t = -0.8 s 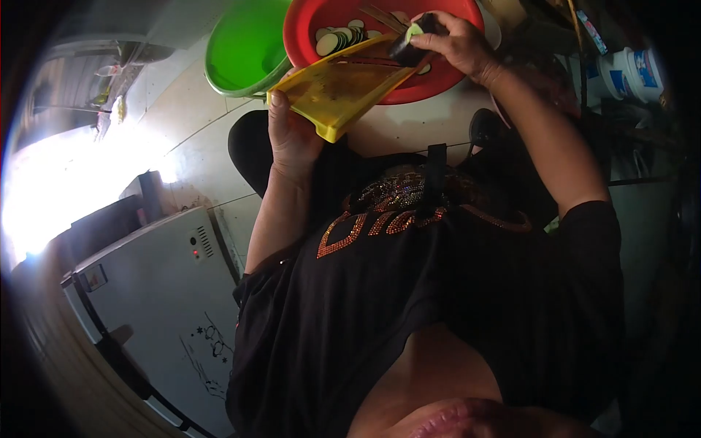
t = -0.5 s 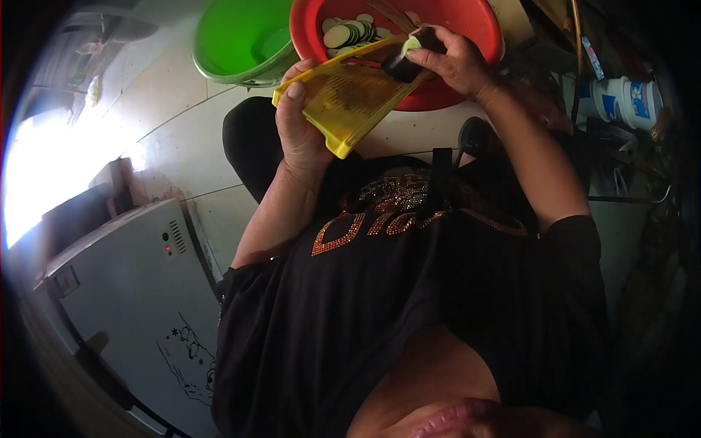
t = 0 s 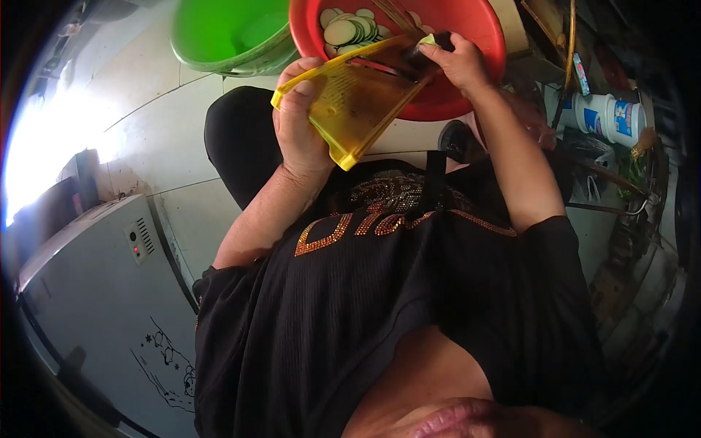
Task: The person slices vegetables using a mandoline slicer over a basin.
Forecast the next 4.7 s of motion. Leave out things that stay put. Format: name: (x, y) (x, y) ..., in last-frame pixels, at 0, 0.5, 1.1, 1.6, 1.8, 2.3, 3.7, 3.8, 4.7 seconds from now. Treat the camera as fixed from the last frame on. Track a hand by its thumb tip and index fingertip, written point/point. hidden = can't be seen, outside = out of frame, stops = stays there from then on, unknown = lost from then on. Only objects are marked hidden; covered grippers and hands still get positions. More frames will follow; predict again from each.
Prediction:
dark purple eggplant piece: (427, 53) (419, 51) (403, 56) (408, 49) (390, 60) (411, 48) (407, 45) (406, 45) (370, 75)
right hand: (417, 48)/(428, 43) (409, 51)/(421, 43) (392, 61)/(405, 46) (397, 52)/(409, 45) (383, 69)/(394, 49) (398, 52)/(410, 47) (416, 36)/(416, 35) (414, 38)/(414, 35) (386, 66)/(382, 52)

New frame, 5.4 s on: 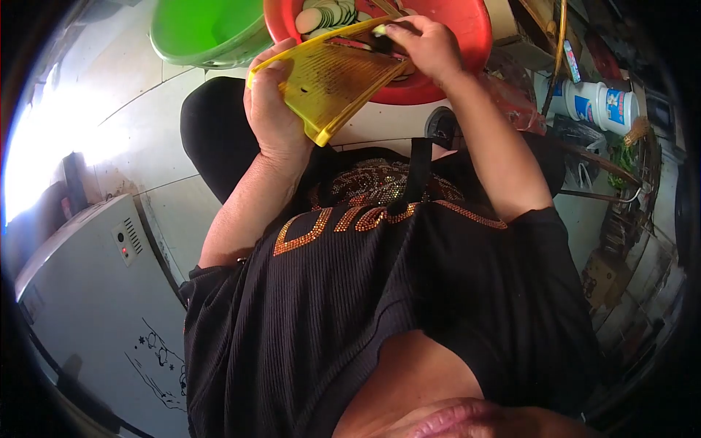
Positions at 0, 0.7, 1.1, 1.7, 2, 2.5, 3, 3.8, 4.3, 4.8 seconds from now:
yellow mandoline slicer: (331, 76) (337, 75) (344, 71) (348, 69) (351, 63) (353, 64) (352, 66) (364, 66) (361, 51) (480, 33)
dark purple eggplant piece: (384, 36) (398, 37) (401, 36) (365, 56) (400, 33) (397, 36) (401, 34) (429, 21) hidden hidden
left hand: (275, 65)/(297, 41) (277, 66)/(297, 43) (278, 63)/(301, 43) (275, 63)/(293, 40) (274, 62)/(292, 39) (278, 57)/(300, 38) (278, 60)/(297, 41) (282, 55)/(304, 35) (235, 77)/(272, 36) (444, 94)/(396, 7)
right hand: (383, 33)/(392, 28) (390, 35)/(400, 32) (386, 35)/(398, 32) (368, 53)/(381, 43) (392, 34)/(406, 36) (389, 28)/(398, 30) (394, 31)/(405, 33) (435, 17)/(434, 24) (561, 79)/(564, 82) (475, 102)/(449, 100)

